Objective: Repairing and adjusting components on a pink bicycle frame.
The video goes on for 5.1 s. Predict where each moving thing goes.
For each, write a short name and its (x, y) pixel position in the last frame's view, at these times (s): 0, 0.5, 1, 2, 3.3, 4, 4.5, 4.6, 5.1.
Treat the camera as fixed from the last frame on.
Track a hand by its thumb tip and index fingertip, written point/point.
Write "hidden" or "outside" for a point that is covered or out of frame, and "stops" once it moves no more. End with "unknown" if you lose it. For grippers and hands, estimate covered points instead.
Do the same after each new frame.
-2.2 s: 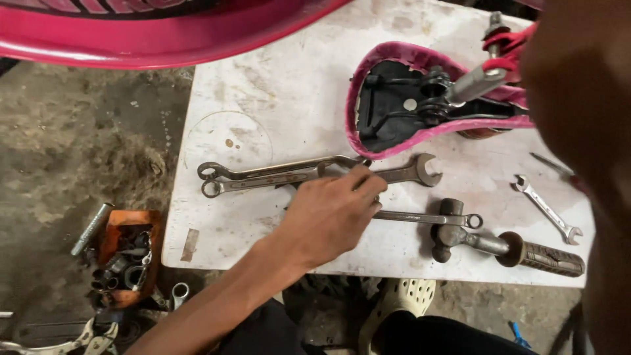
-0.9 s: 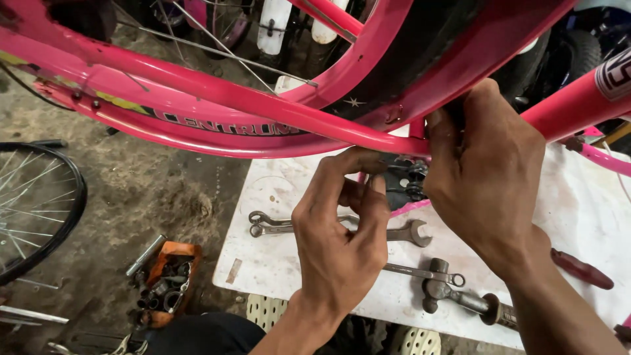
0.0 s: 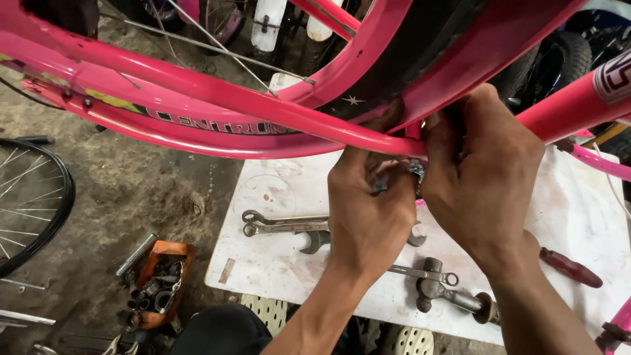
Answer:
left hand: (406, 171)/(409, 123) (415, 172)/(417, 128) (413, 180)/(408, 123) (421, 167)/(413, 162) (381, 133)/(406, 126) (388, 129)/(406, 111) stops
right hand: (436, 110)/(440, 104) (444, 111)/(444, 109) (441, 112)/(441, 105) (395, 265)/(386, 260) (413, 236)/(406, 245) (485, 114)/(490, 109) (452, 109)/(456, 111) (461, 110)/(465, 107) (459, 116)/(467, 96)

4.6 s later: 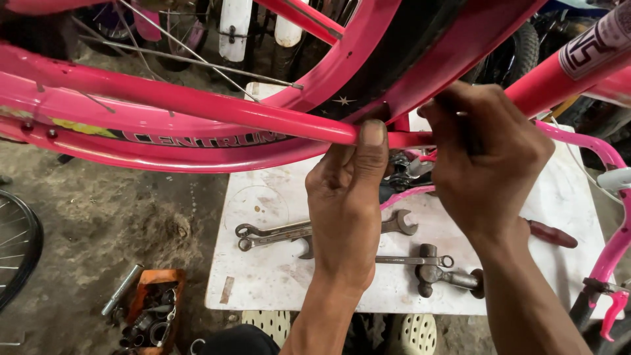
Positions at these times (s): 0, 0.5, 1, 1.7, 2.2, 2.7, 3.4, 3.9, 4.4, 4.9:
left hand: (372, 134)/(388, 110) (372, 133)/(388, 108) (373, 131)/(391, 114) (376, 132)/(396, 120) (381, 134)/(396, 117) (384, 131)/(398, 122) (379, 131)/(390, 114) (384, 133)/(392, 116) (386, 129)/(397, 121) (389, 129)/(400, 130)
right hand: (437, 102)/(440, 99) (437, 108)/(441, 89) (419, 106)/(421, 93) (419, 102)/(417, 94) (424, 100)/(418, 92) (426, 102)/(422, 85) (426, 99)/(419, 90) (421, 98)/(424, 94) (441, 94)/(430, 91) (446, 101)/(435, 95)

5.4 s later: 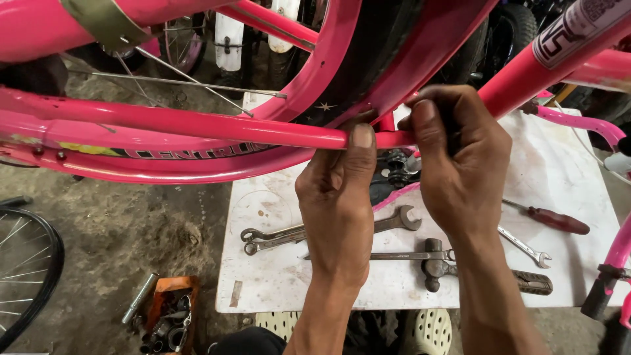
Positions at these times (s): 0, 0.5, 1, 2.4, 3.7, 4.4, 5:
small steel open-end spanner: hidden hidden hidden (431, 103) (428, 103) (441, 133) (452, 160)
left hand: (364, 134)/(375, 121) (364, 134)/(372, 113) (364, 133)/(375, 117) (367, 137)/(372, 116) (375, 141)/(372, 118) (382, 141)/(382, 121) (385, 140)/(394, 126)
right hand: (419, 104)/(415, 97) (420, 106)/(414, 100) (420, 104)/(414, 90) (400, 100)/(403, 85) (400, 109)/(400, 85) (485, 186)/(463, 174) (466, 184)/(448, 153)

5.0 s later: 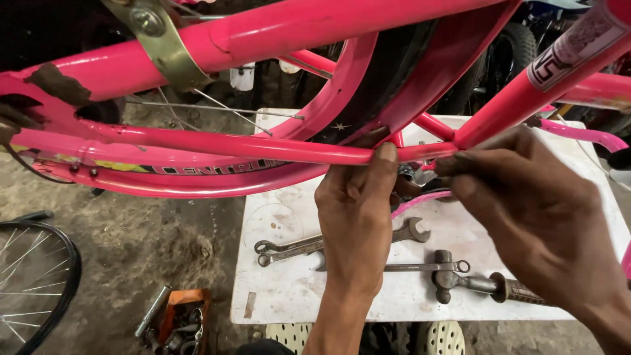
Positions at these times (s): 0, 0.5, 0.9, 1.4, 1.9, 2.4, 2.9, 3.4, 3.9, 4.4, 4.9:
small steel open-end spanner: (446, 168) (460, 178) (459, 160) (453, 162) (449, 161) (443, 165) (415, 183) (434, 172) (442, 156) (416, 181) (437, 170)
left hand: (386, 150)/(394, 138) (389, 150)/(398, 141) (388, 150)/(395, 138) (390, 151)/(400, 141) (390, 151)/(400, 140) (388, 152)/(398, 139) (385, 153)/(395, 154) (384, 153)/(394, 152) (387, 155)/(399, 157) (388, 154)/(399, 162) (390, 154)/(401, 162)
right hand: (459, 190)/(443, 162) (472, 181)/(453, 166) (474, 175)/(464, 146) (473, 167)/(450, 148) (477, 163)/(454, 150) (470, 168)/(448, 161) (432, 185)/(401, 197) (452, 175)/(428, 187) (466, 158)/(446, 166) (432, 189)/(407, 206) (456, 178)/(435, 196)

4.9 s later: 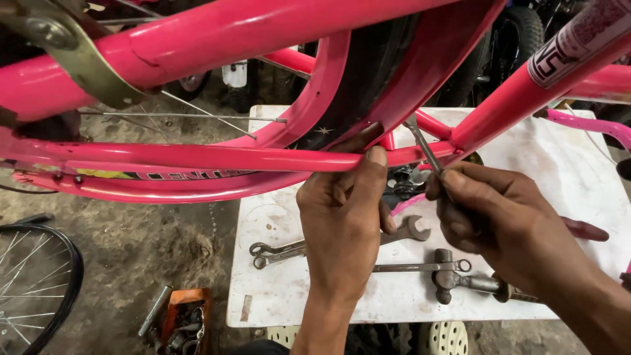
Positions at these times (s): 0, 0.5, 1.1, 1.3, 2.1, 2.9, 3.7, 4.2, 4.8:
small steel open-end spanner: (436, 166) (442, 155) (441, 152) (436, 158) (443, 170) (417, 172) (437, 149) (400, 195) (444, 157)
left hand: (378, 152)/(391, 160) (378, 155)/(392, 155) (377, 153)/(388, 148) (375, 150)/(387, 143) (374, 151)/(386, 146) (373, 150)/(389, 158) (370, 153)/(384, 163) (372, 153)/(386, 159) (375, 156)/(387, 156)
right hand: (455, 175)/(434, 194) (468, 159)/(447, 178) (465, 151)/(447, 171) (460, 163)/(445, 188) (465, 176)/(436, 199) (442, 184)/(418, 210) (464, 147)/(445, 180) (415, 203)/(385, 234) (466, 156)/(449, 183)

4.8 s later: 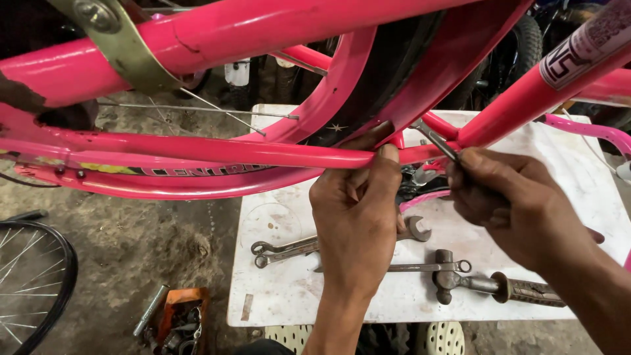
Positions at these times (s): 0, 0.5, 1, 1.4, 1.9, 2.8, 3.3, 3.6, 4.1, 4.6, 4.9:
small steel open-end spanner: (452, 155) (436, 165) (431, 163) (446, 161) (458, 143) (451, 158) (445, 151) (448, 148) (423, 181) (446, 149) (443, 153)
left hand: (389, 150)/(401, 151) (386, 149)/(398, 156) (390, 142)/(399, 149) (404, 148)/(411, 152) (403, 150)/(410, 146) (394, 146)/(401, 145) (390, 152)/(400, 149) stops
right hand: (474, 154)/(456, 181) (456, 171)/(439, 200) (453, 182)/(437, 209) (467, 171)/(451, 200) (482, 149)/(465, 182) (472, 162)/(452, 192) (472, 152)/(456, 182) (472, 149)/(457, 181) (441, 185)/(420, 217) (472, 151)/(455, 183) (471, 153)/(453, 190)

